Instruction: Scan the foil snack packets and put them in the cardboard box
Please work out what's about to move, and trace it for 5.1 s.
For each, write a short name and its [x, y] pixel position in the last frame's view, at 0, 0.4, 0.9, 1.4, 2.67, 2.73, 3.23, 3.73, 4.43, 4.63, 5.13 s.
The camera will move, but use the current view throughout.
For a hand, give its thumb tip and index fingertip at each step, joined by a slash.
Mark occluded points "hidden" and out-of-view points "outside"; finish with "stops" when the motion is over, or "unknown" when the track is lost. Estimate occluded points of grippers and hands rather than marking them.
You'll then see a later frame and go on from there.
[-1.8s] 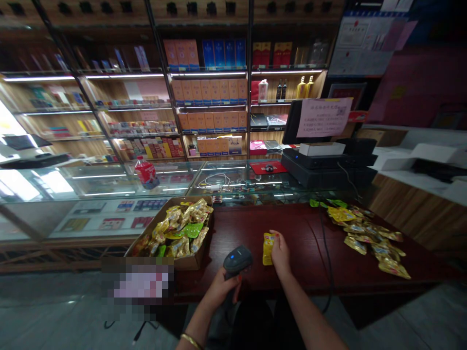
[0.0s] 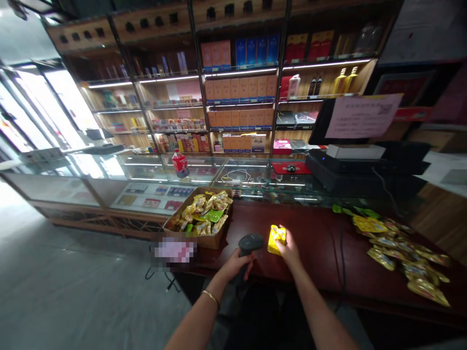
yellow foil snack packet: [276, 238] [276, 239] [275, 238] [284, 235] [199, 223] stops
gold foil snack packet: hidden hidden hidden hidden hidden hidden hidden [337, 245] [270, 233] [268, 230] [271, 230]
left hand: [255, 256]/[253, 260] [254, 255]/[252, 260] [254, 255]/[252, 261] [254, 249]/[252, 249] [252, 247]/[248, 254] [251, 247]/[247, 254] [253, 246]/[250, 252] [253, 248]/[250, 252] [247, 247]/[249, 249] [251, 248]/[250, 249] [255, 252]/[251, 256]

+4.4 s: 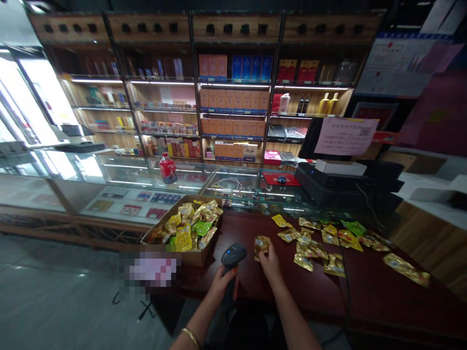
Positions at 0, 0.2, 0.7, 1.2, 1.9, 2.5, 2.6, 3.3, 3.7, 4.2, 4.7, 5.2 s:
gold foil snack packet: [289, 234] [289, 234] [289, 234] [289, 234] [289, 234] [289, 234] [289, 234] [266, 245] [262, 238] [258, 233] [204, 196] hidden
left hand: [237, 264]/[238, 266] [241, 265]/[240, 266] [246, 271]/[240, 276] [244, 273]/[237, 281] [240, 266]/[236, 266] [236, 266]/[234, 266] [237, 267]/[234, 267] [236, 267]/[236, 264] [238, 271]/[237, 271] [236, 270]/[233, 272] stops
right hand: [260, 246]/[261, 239] [261, 248]/[263, 239] [262, 246]/[265, 240] [262, 247]/[264, 241] [266, 239]/[265, 234] [240, 214]/[242, 206] [264, 223]/[267, 215] [266, 247]/[271, 236] [268, 237]/[269, 234] [263, 229]/[267, 227] [216, 190]/[219, 189] [272, 221]/[276, 219]

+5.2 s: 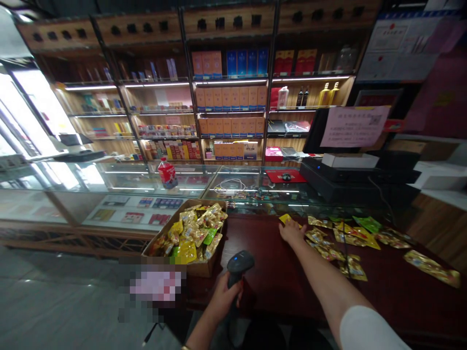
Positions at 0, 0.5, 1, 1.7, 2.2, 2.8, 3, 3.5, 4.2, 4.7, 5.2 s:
black handheld barcode scanner: [239, 264] [241, 265] [243, 267] [247, 270] stops
yellow foil snack packet: [285, 220] [273, 245] [280, 244] [278, 245] [275, 245] [274, 247] [274, 247] [274, 247] [274, 248] [275, 247] [279, 244]
right hand: [281, 224]/[285, 221] [274, 250]/[278, 243] [282, 250]/[280, 242] [280, 249]/[279, 241] [278, 251]/[276, 242] [277, 252]/[275, 243] [277, 252]/[275, 243] [277, 252]/[275, 243] [268, 255]/[278, 236] [268, 254]/[280, 237] [276, 249]/[279, 243]

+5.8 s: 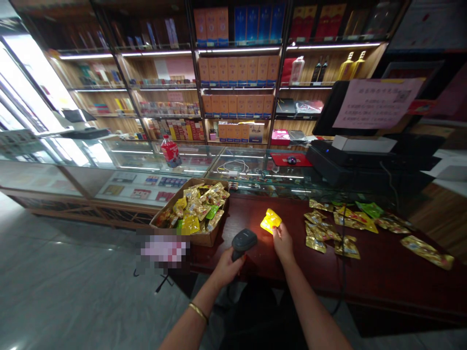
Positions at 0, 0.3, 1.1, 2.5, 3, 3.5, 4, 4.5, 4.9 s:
black handheld barcode scanner: [243, 242] [238, 238] [229, 240] [233, 244] [232, 244] [233, 224] [235, 230] [237, 236] [244, 253]
yellow foil snack packet: [271, 222] [270, 220] [271, 221] [275, 220] [268, 225] [256, 236] [262, 236] [268, 224] [267, 226]
left hand: [248, 256]/[244, 259] [242, 250]/[242, 250] [231, 252]/[234, 253] [236, 258]/[237, 258] [236, 256]/[237, 257] [251, 239]/[239, 233] unknown
right hand: [274, 227]/[272, 223] [273, 227]/[274, 221] [274, 227]/[275, 221] [274, 227]/[279, 218] [275, 228]/[276, 220] [263, 235]/[262, 226] [274, 225]/[271, 216] [273, 223]/[271, 221] [272, 225]/[271, 222]

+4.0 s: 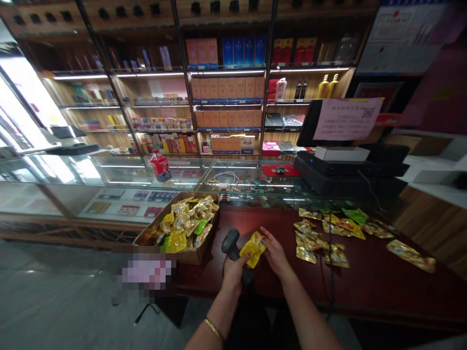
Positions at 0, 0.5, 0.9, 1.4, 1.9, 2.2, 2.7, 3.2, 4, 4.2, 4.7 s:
black handheld barcode scanner: [224, 244] [226, 251] [233, 269] [225, 251] [223, 251] [224, 248] [224, 251] stops
yellow foil snack packet: [252, 249] [259, 237] [258, 238] [262, 238] hidden hidden hidden hidden hidden hidden hidden
gold foil snack packet: [306, 255] [306, 255] [306, 255] [306, 255] [306, 255] [306, 255] [301, 254] [262, 237] [252, 233] [221, 223] hidden

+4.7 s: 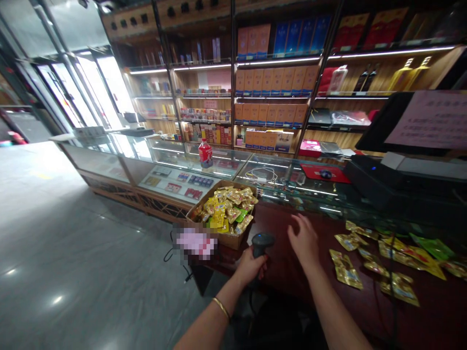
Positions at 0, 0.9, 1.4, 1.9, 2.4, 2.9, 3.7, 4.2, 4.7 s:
black handheld barcode scanner: [261, 243] [264, 243] [265, 246] [266, 247] [268, 252] stops
gold foil snack packet: [346, 269] [323, 244] [306, 247] [298, 244] [298, 245] [297, 245] [296, 244] [292, 245] hidden
left hand: [269, 256]/[265, 254] [271, 258]/[266, 256] [271, 262]/[268, 258] [272, 264]/[267, 261] [272, 270]/[269, 266] [272, 271]/[269, 272] [269, 272]/[269, 269] stops
right hand: [291, 226]/[293, 217] [312, 246]/[325, 242] [307, 247]/[309, 242] [308, 252]/[305, 240] [305, 252]/[304, 238] [306, 252]/[309, 238] [307, 251]/[311, 238] [303, 252]/[307, 237] unknown

